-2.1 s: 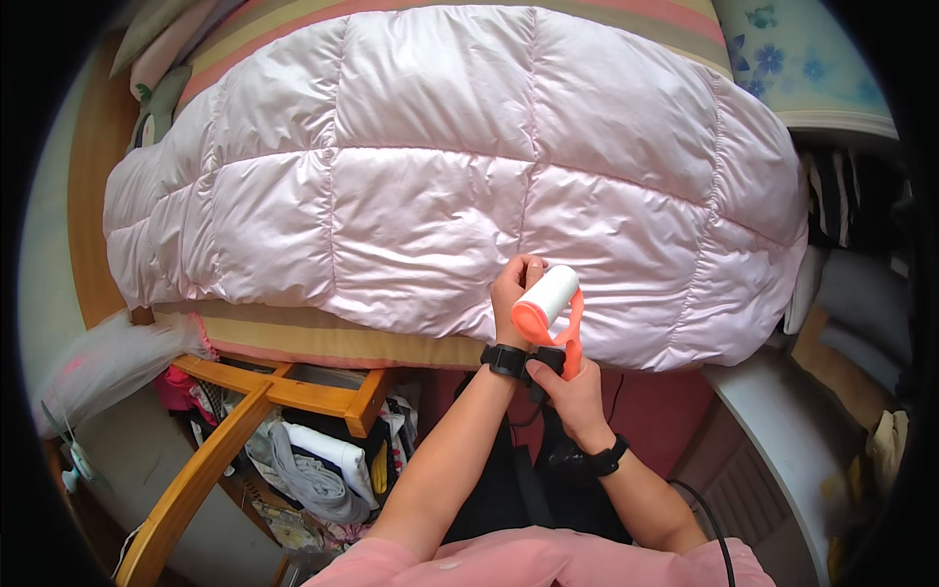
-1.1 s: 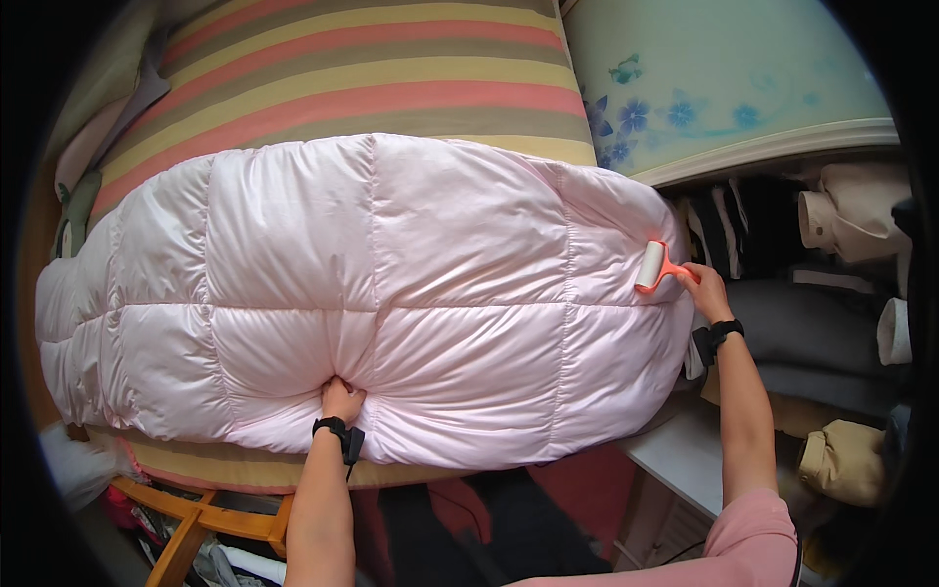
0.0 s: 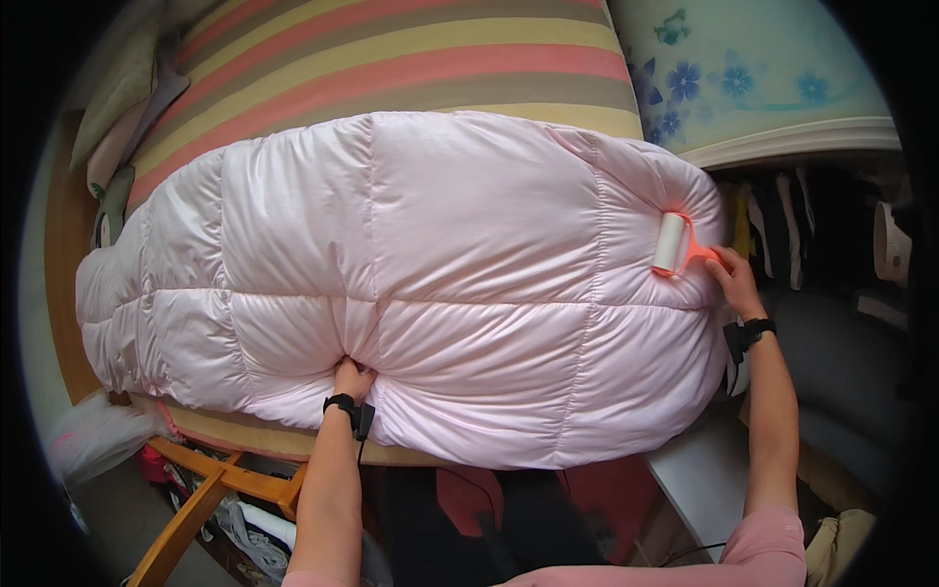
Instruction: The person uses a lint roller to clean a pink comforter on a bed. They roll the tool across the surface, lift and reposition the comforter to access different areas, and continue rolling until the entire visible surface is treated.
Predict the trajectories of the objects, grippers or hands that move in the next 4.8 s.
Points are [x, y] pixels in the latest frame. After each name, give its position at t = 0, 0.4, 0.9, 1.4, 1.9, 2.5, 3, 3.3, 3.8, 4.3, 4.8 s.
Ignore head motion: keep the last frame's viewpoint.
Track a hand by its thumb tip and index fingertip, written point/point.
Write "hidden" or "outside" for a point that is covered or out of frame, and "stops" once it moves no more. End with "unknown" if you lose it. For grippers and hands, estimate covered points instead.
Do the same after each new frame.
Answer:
orange lint roller: [676, 247] [656, 247] [252, 206] [239, 226] [261, 211] [161, 260] [115, 292] [164, 329] [523, 390] [531, 469] [641, 387]
left hand: [375, 372]/[358, 362] [386, 382]/[374, 377] [333, 398]/[292, 371] [332, 395]/[306, 371] [263, 389]/[272, 390] [253, 379]/[264, 368] [253, 378]/[264, 367] [246, 381]/[257, 370] [223, 389]/[234, 382] [231, 400]/[249, 390] [488, 467]/[488, 443]
right hand: [707, 261]/[708, 247] [687, 277]/[685, 261] [279, 211]/[291, 195] [251, 226]/[260, 214] [266, 220]/[278, 210] [167, 263]/[175, 256] [125, 294]/[129, 282] [173, 331]/[175, 318] [547, 427]/[553, 406] [554, 498]/[568, 486] [655, 429]/[643, 413]

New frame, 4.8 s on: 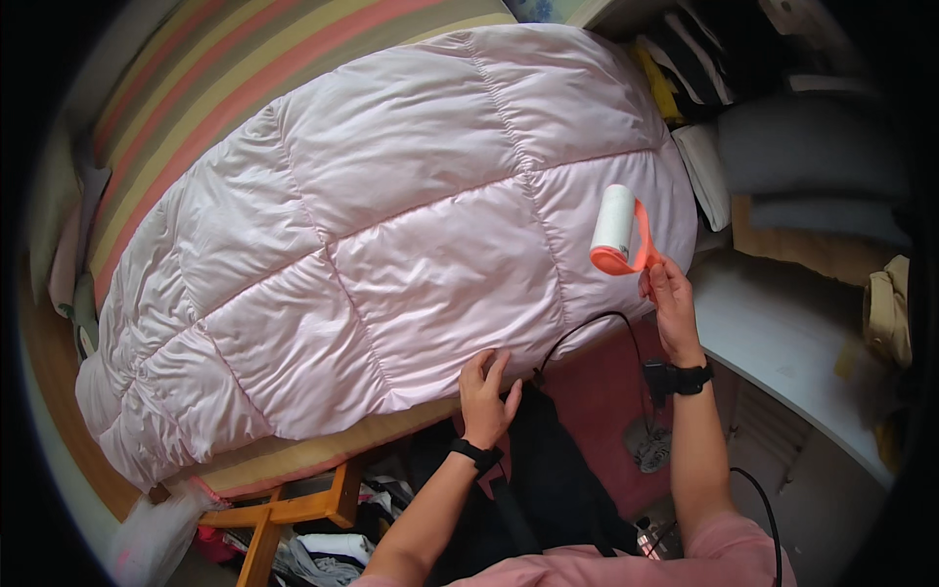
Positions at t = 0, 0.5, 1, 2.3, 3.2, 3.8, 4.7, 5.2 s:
orange lint roller: [621, 233] [651, 283] [612, 63] [652, 303] [645, 264] [517, 108] [439, 79] [537, 411]
pink comforter: [389, 242] [389, 242] [389, 242] [498, 195] [500, 192] [439, 220] [402, 232] [360, 270]
left hand: [513, 383]/[502, 357] [514, 380]/[513, 353] [463, 297]/[407, 247] [531, 25]/[516, 26] [519, 12]/[506, 7] [383, 59]/[368, 69] [337, 98]/[324, 89] [349, 104]/[337, 92]
right hand: [654, 266]/[636, 260] [664, 318]/[664, 311] [634, 79]/[627, 76] [669, 331]/[671, 320] [658, 309]/[666, 287] [539, 158]/[543, 129] [451, 112]/[459, 87] [559, 454]/[562, 426]

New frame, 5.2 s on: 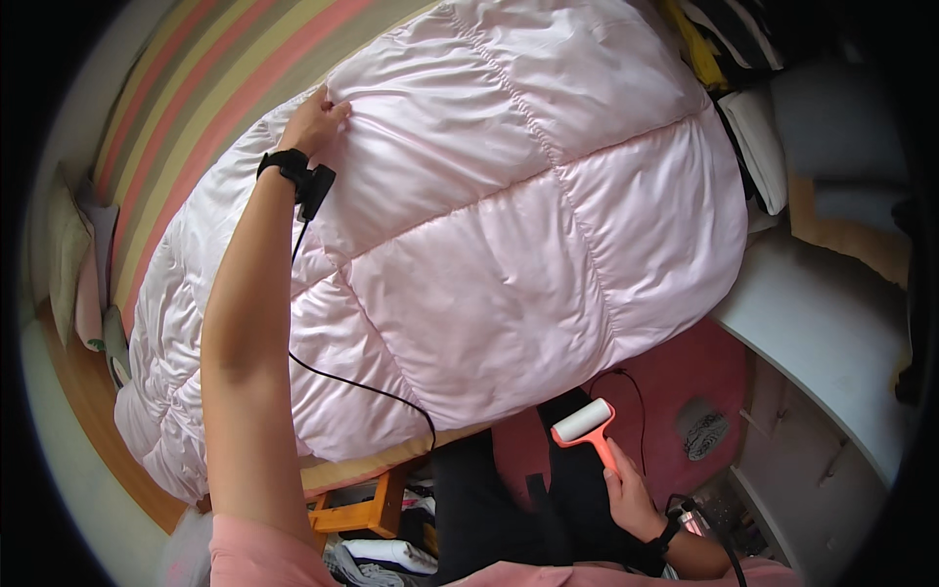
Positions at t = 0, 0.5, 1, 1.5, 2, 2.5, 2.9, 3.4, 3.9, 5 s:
orange lint roller: [585, 426] [347, 261] [365, 89] [512, 430] [297, 171] [421, 440] [267, 216] [346, 411] [318, 362] [325, 458]
left hand: [344, 100]/[330, 89] [406, 303]/[427, 281] [377, 104]/[408, 122] [528, 466]/[537, 474] [310, 185]/[344, 202] [435, 482]/[456, 487] [285, 245]/[309, 255] [363, 453]/[383, 459] [330, 397]/[347, 398] [336, 483]/[353, 487]
right hand: [608, 473]/[612, 441] [418, 343]/[404, 287] [539, 126]/[501, 65] [538, 114]/[506, 61] [416, 163]/[366, 125] [426, 158]/[375, 121] [432, 148]/[380, 111] [386, 134]/[361, 116] [329, 196]/[290, 166] [342, 185]/[303, 149]

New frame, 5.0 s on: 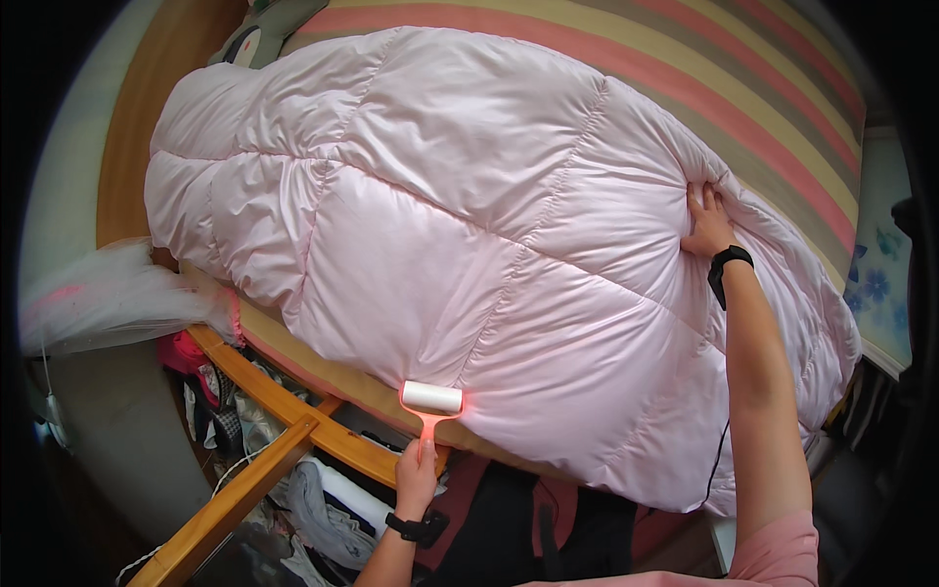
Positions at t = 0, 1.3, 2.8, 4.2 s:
orange lint roller: [431, 402] [430, 117] [275, 336] [227, 147]
left hand: [426, 438]/[434, 451] [414, 194]/[406, 225] [269, 354]/[271, 377] [218, 173]/[235, 200]
right hand: [684, 242]/[690, 181] [549, 187]/[530, 107] [558, 197]/[541, 111] [380, 124]/[364, 90]

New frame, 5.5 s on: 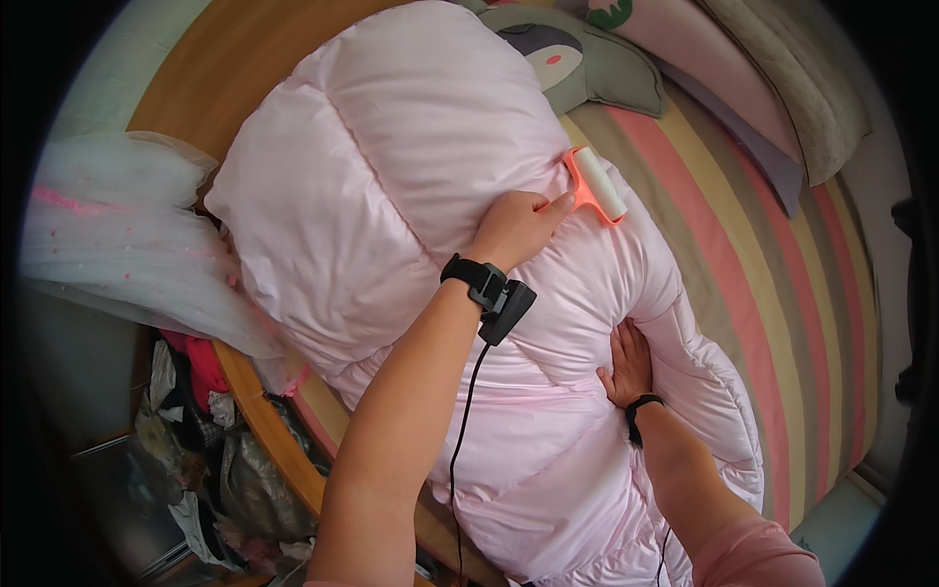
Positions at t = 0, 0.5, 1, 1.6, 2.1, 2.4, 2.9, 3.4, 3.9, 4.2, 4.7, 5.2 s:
orange lint roller: [593, 188] [290, 281] [474, 106] [400, 36] [244, 200] [188, 208] [273, 236] [370, 233] [234, 282] [348, 463] [607, 586] outside
left hand: [560, 205]/[534, 238] [270, 317]/[267, 339] [447, 96]/[402, 113] [346, 60]/[350, 104] [211, 214]/[212, 242] [176, 258]/[195, 285] [246, 247]/[233, 253] [296, 239]/[295, 260] [264, 330]/[281, 324] [411, 513]/[403, 493] outside outside
right hand: [598, 370]/[611, 329] [596, 372]/[608, 332] [597, 373]/[611, 333] [600, 373]/[613, 332] [603, 370]/[616, 329] [604, 369]/[617, 328] [609, 365]/[621, 326] [606, 364]/[619, 324] [608, 353]/[623, 316] [605, 350]/[615, 316] outside outside

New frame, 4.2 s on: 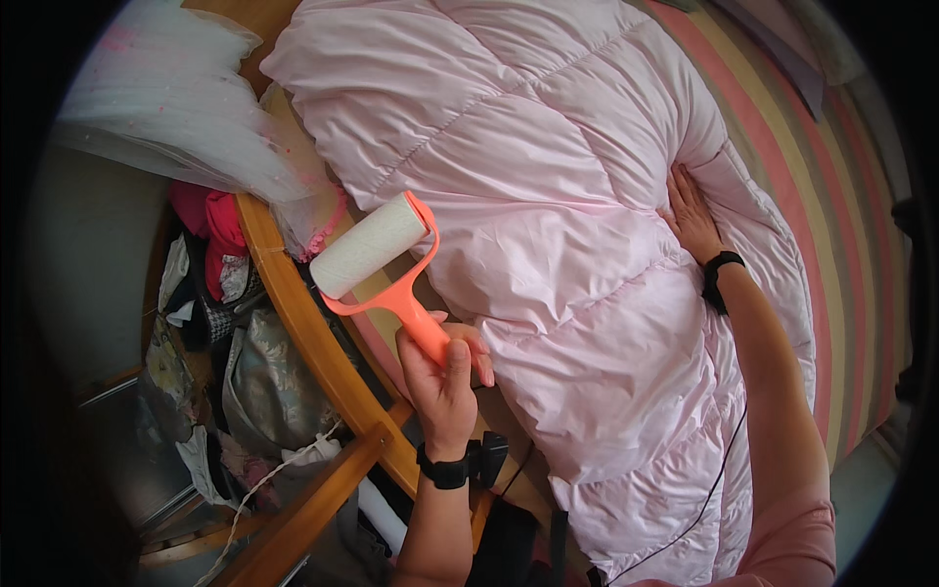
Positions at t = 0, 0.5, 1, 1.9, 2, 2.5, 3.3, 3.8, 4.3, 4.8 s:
orange lint roller: [380, 261] [675, 498] outside outside outside outside outside outside outside [686, 569]
pink comforter: [580, 235] [580, 235] [580, 235] [657, 412] [649, 404] [624, 341] [679, 373] [669, 437] [771, 364] [715, 346]
left hand: [456, 336]/[446, 317] [630, 557]/[641, 538] [535, 557]/[542, 549] [519, 370]/[516, 355] [501, 354]/[488, 334] [408, 204]/[408, 205] [304, 84]/[332, 79] outside unknown
right hand: [660, 210]/[667, 172] [642, 547]/[638, 522] outside [617, 586]/[613, 573] [620, 586]/[619, 578] outside/[621, 585] outside outside outside/[777, 581] [691, 563]/[691, 553]

